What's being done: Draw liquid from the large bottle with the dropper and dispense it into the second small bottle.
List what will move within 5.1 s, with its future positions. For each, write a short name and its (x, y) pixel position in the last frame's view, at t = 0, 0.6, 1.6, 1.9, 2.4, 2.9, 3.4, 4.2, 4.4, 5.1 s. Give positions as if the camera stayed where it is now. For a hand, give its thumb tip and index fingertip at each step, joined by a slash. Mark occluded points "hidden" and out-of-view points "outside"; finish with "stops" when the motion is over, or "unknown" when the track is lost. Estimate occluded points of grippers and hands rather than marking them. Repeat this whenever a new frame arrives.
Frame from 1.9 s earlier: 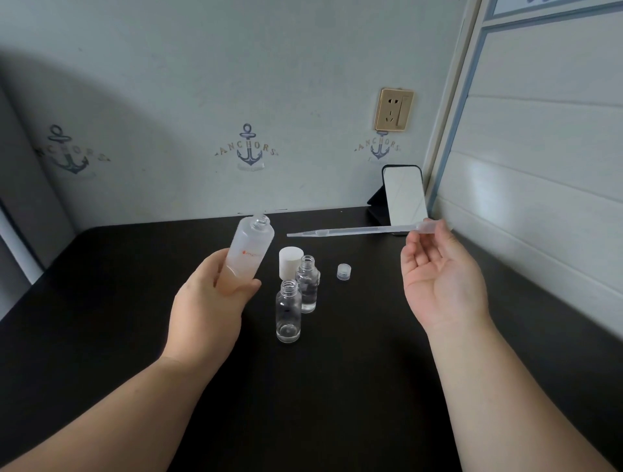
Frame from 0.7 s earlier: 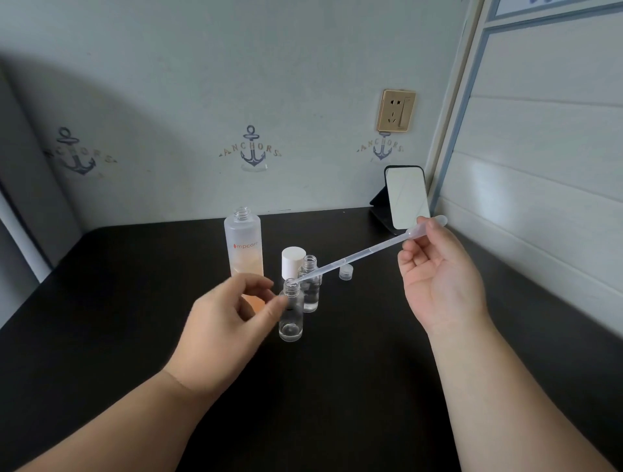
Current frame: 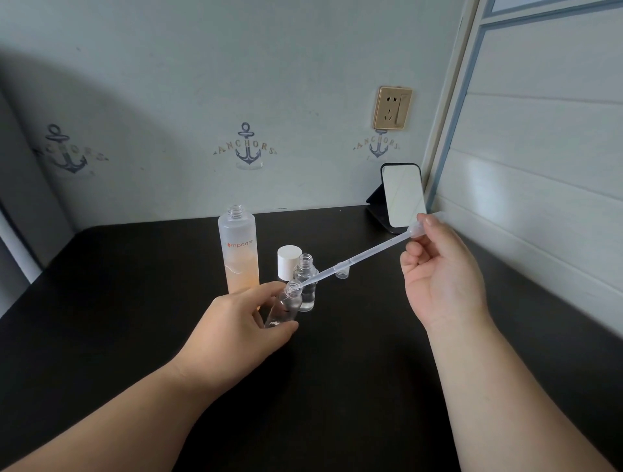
large frosted bottle with orange base: (240, 258) (240, 258) (240, 260) (242, 259) (248, 258) (262, 267) (264, 270) (250, 262) (246, 255) (242, 260)
clear plastic dropper: (370, 252) (370, 252) (353, 230) (353, 224) (365, 226) (341, 241) (314, 253) (364, 228) (364, 229) (367, 248)
left hand: (296, 326)/(299, 297) (298, 325)/(301, 299) (256, 274)/(221, 239) (258, 275)/(244, 255) (247, 281)/(241, 246) (252, 289)/(246, 246) (253, 290)/(250, 247) (249, 282)/(239, 247) (252, 279)/(244, 251) (263, 278)/(235, 250)
right hand: (419, 221)/(416, 221) (416, 223)/(416, 222) (412, 221)/(403, 224) (415, 220)/(405, 222) (421, 218)/(413, 221) (385, 229)/(380, 225) (354, 239)/(348, 233) (418, 219)/(409, 223) (424, 219)/(417, 225) (418, 220)/(420, 224)

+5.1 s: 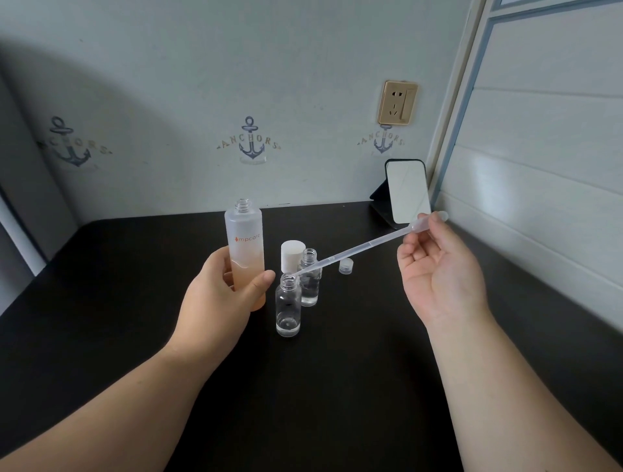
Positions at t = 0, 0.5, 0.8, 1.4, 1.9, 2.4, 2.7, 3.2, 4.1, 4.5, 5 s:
large frosted bottle with orange base: (246, 254) (246, 254) (246, 254) (246, 254) (246, 254) (246, 254) (246, 254) (247, 255) (257, 254) (265, 261) (271, 265)
clear plastic dropper: (372, 243) (372, 242) (371, 242) (375, 246) (374, 248) (375, 244) (372, 243) (365, 225) (371, 221) (360, 230) (319, 250)
left hand: (267, 272)/(238, 244) (233, 282)/(226, 255) (296, 307)/(285, 282) (300, 321)/(303, 295) (303, 320)/(306, 296) (308, 323)/(291, 298) (304, 310)/(290, 291) (266, 274)/(235, 242) (258, 278)/(252, 248) (256, 282)/(248, 244) (258, 283)/(253, 243)
right hand: (423, 216)/(425, 219) (420, 214)/(416, 217) (421, 214)/(417, 218) (422, 214)/(421, 219) (421, 217)/(420, 216) (425, 216)/(423, 218) (429, 215)/(424, 223) (423, 216)/(418, 221) (428, 213)/(421, 217) (406, 220)/(403, 216) (358, 236)/(351, 230)

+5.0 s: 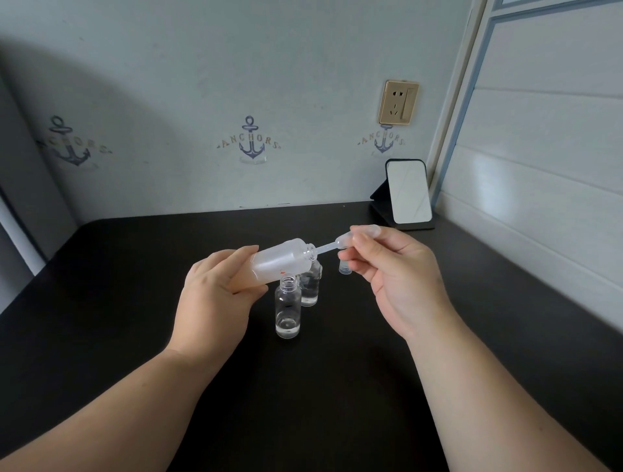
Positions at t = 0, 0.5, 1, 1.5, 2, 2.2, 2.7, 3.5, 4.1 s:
large frosted bottle with orange base: (271, 265) (268, 262) (257, 253) (248, 254) stops
clear plastic dropper: (319, 250) (333, 241) (374, 223) (372, 243) stops
left hand: (257, 283)/(253, 243) (255, 284)/(248, 242) (254, 274)/(243, 241) (264, 272)/(242, 246) (270, 276)/(250, 249) (244, 280)/(237, 243) (292, 312)/(289, 278) (295, 319)/(298, 277) (299, 321)/(299, 279)
right hand: (358, 236)/(352, 230) (379, 229)/(368, 225) (427, 215)/(420, 221) (424, 218)/(425, 223) (421, 216)/(417, 223) (423, 216)/(416, 223) (422, 216)/(416, 222) (421, 217)/(422, 220) (419, 220)/(424, 220)

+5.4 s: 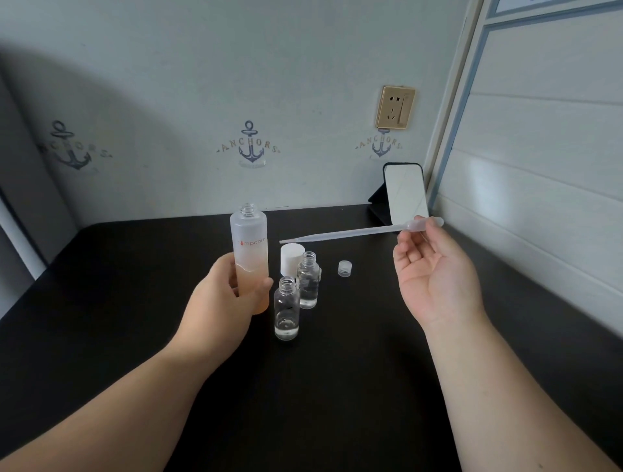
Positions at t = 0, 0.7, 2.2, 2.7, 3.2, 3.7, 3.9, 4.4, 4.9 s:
large frosted bottle with orange base: (250, 259) (256, 258) (269, 264) (258, 257) (249, 257) stops
clear plastic dropper: (363, 232) (366, 224) (343, 237) (370, 224) (370, 244) (368, 247) stops
left hand: (266, 279)/(246, 252) (256, 281)/(251, 253) (257, 286)/(249, 250) (254, 278)/(244, 247) (260, 276)/(239, 250) (257, 276)/(233, 245) (232, 274)/(214, 244) (305, 318)/(289, 297) (297, 322)/(301, 299)
right hand: (417, 220)/(415, 223) (422, 219)/(418, 221) (387, 226)/(378, 227) (426, 217)/(418, 222) (426, 219)/(422, 227) (420, 220)/(415, 226) (421, 218)/(414, 227) (420, 219)/(417, 228) (420, 218)/(421, 224)

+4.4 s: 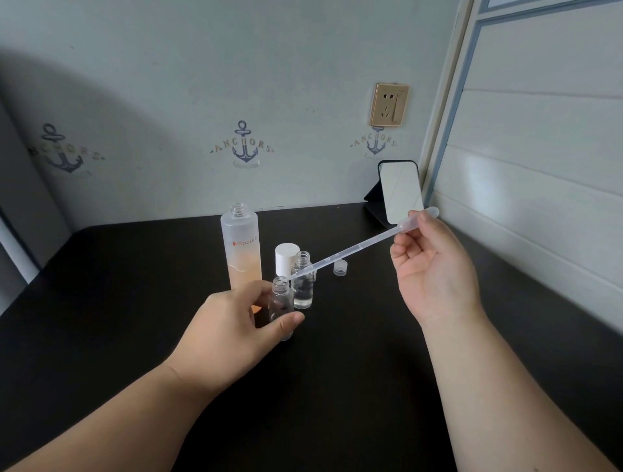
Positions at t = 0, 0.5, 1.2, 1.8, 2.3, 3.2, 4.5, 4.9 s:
large frosted bottle with orange base: (242, 257) (242, 257) (242, 257) (242, 257) (242, 257) (252, 257) (267, 268) (262, 266)
clear plastic dropper: (364, 244) (366, 247) (367, 249) (368, 242) (362, 234) (362, 219) (311, 251) (343, 235)
left hand: (298, 318)/(283, 297) (292, 322)/(294, 299) (294, 320)/(298, 301) (300, 321)/(294, 308) (244, 274)/(213, 246) (260, 280)/(257, 259) (254, 289)/(248, 249) (251, 287)/(242, 247)
right hand: (414, 216)/(410, 225) (414, 215)/(414, 221) (411, 220)/(411, 220) (419, 217)/(417, 225) (419, 216)/(414, 222) (418, 213)/(411, 217) (343, 242)/(339, 236) (388, 222)/(379, 222)

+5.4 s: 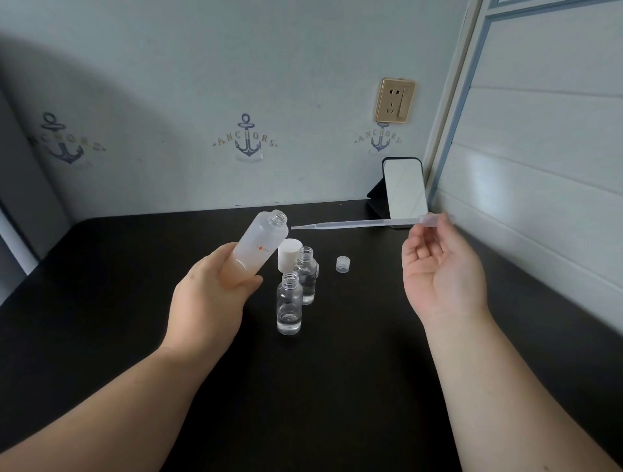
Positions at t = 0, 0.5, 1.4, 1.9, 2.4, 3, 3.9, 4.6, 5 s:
clear plastic dropper: (369, 223) (370, 242) (370, 241) (370, 244) (372, 245) (372, 246) (370, 241) (363, 225) (363, 214)
left hand: (256, 274)/(246, 248) (264, 273)/(241, 251) (286, 302)/(285, 277) (301, 319)/(306, 289) (303, 317)/(307, 284) (299, 317)/(303, 288) (265, 287)/(270, 287) (265, 275)/(246, 252) (264, 277)/(258, 251)
right hand: (432, 214)/(426, 220) (426, 215)/(423, 220) (421, 212)/(417, 217) (420, 214)/(422, 217) (421, 216)/(422, 216) (419, 217)/(418, 214) (423, 217)/(424, 221) (420, 216)/(416, 220) (427, 210)/(419, 214)

